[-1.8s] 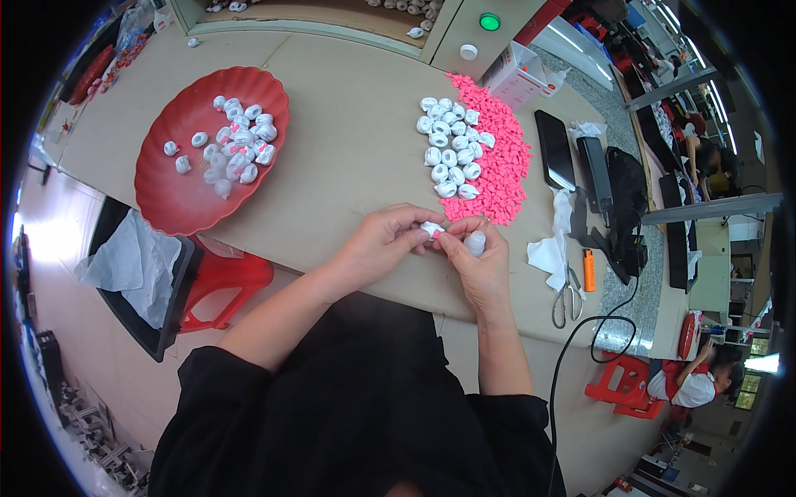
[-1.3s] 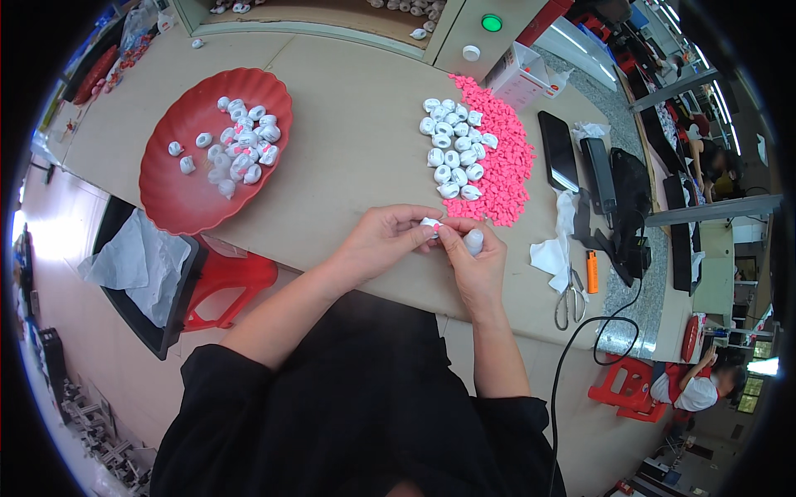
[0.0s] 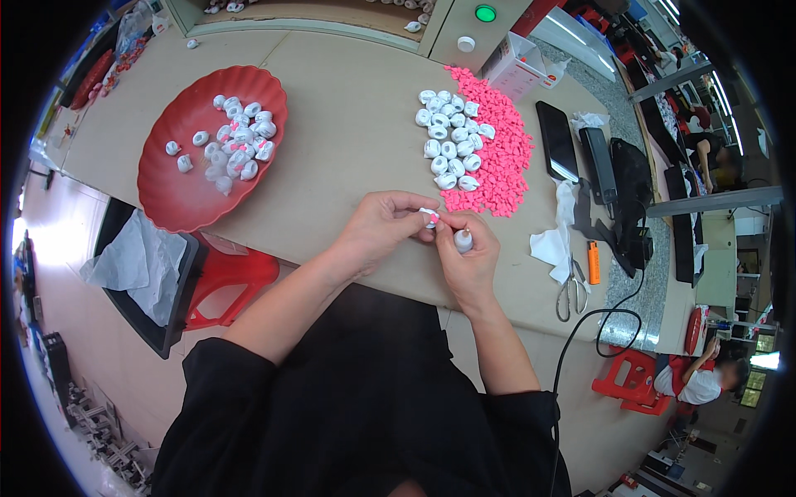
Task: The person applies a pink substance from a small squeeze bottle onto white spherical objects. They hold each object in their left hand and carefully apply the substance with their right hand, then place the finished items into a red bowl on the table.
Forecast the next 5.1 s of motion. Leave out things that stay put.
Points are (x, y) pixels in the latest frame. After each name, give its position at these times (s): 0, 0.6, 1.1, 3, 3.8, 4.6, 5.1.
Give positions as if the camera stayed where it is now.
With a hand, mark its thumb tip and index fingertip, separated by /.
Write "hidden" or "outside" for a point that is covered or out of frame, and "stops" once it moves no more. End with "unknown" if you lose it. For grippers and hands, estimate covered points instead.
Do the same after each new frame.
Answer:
small translucent squeeze bottle: (463, 240) (478, 225) (489, 219) (483, 234) stops
white rounded plastic piece: (428, 217) (323, 155) hidden hidden hidden hidden hidden
white rounded plastic piece: (445, 181) (445, 181) hidden (423, 208) stops
tiny pink plastic piece: (433, 219) (331, 153) hidden hidden hidden hidden hidden
left hand: (429, 214)/(439, 207) (324, 164)/(321, 142) (452, 185)/(445, 170) (425, 217)/(426, 200) stops
right hand: (440, 221)/(440, 218) (467, 213)/(476, 200) (490, 213)/(494, 199) (472, 236)/(488, 223) (464, 234)/(486, 220) (460, 235)/(484, 222) (469, 234)/(488, 224)

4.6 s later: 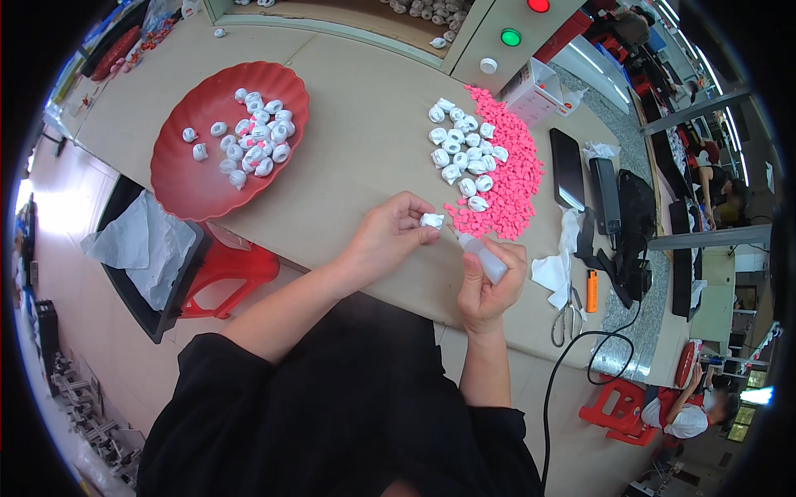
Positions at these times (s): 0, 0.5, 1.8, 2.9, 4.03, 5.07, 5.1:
small translucent squeeze bottle: (484, 257) (488, 257) (530, 250) (504, 246) (481, 250) (469, 253) (469, 253)
white rounded plastic piece: (432, 220) (430, 222) (428, 220) (431, 223) (439, 234) (434, 229) (434, 229)
left hand: (432, 229)/(432, 215) (431, 232)/(431, 216) (429, 230)/(428, 215) (432, 233)/(431, 218) (435, 239)/(449, 225) (433, 232)/(445, 219) (433, 231)/(444, 219)
right hand: (465, 254)/(490, 243) (474, 254)/(493, 245) (528, 253)/(539, 239) (493, 244)/(498, 238) (446, 246)/(457, 236) (445, 238)/(444, 229) (445, 239)/(444, 229)

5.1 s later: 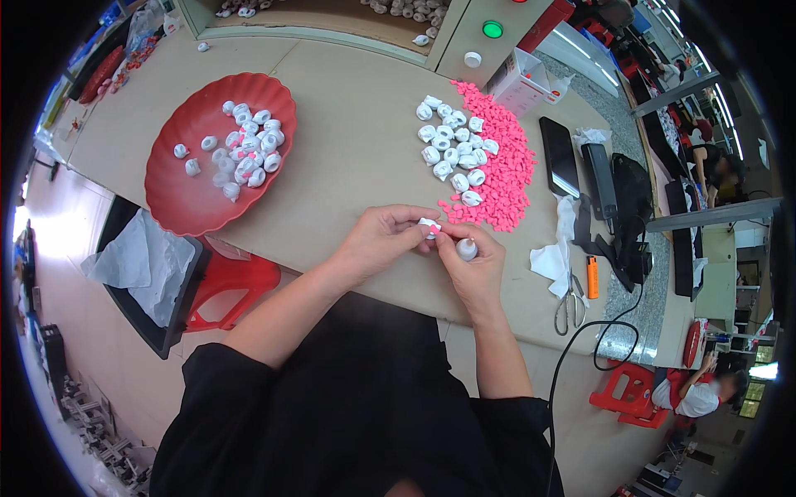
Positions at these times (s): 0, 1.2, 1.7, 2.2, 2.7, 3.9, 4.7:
small translucent squeeze bottle: (466, 248) (476, 236) (466, 247) (467, 246) (486, 240) (504, 229) (494, 244)
white rounded plastic piece: (460, 183) (460, 183) (460, 183) (460, 183) (460, 183) hidden (424, 217)
left hand: (428, 229)/(439, 216) (429, 215)/(439, 214) (429, 227)/(441, 214) (429, 229)/(440, 212) (429, 236)/(432, 209) (456, 188)/(480, 176) (426, 227)/(433, 209)
right hand: (441, 236)/(439, 226) (447, 226)/(445, 224) (441, 233)/(439, 225) (442, 233)/(445, 222) (457, 227)/(459, 220) (511, 223)/(508, 209) (486, 242)/(500, 228)

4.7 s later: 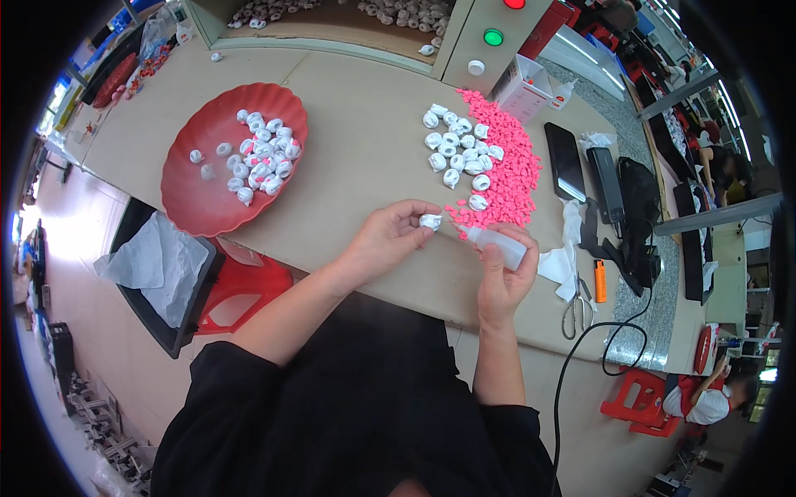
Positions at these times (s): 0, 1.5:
right hand: (489, 244)/(503, 230) (474, 250)/(489, 238)

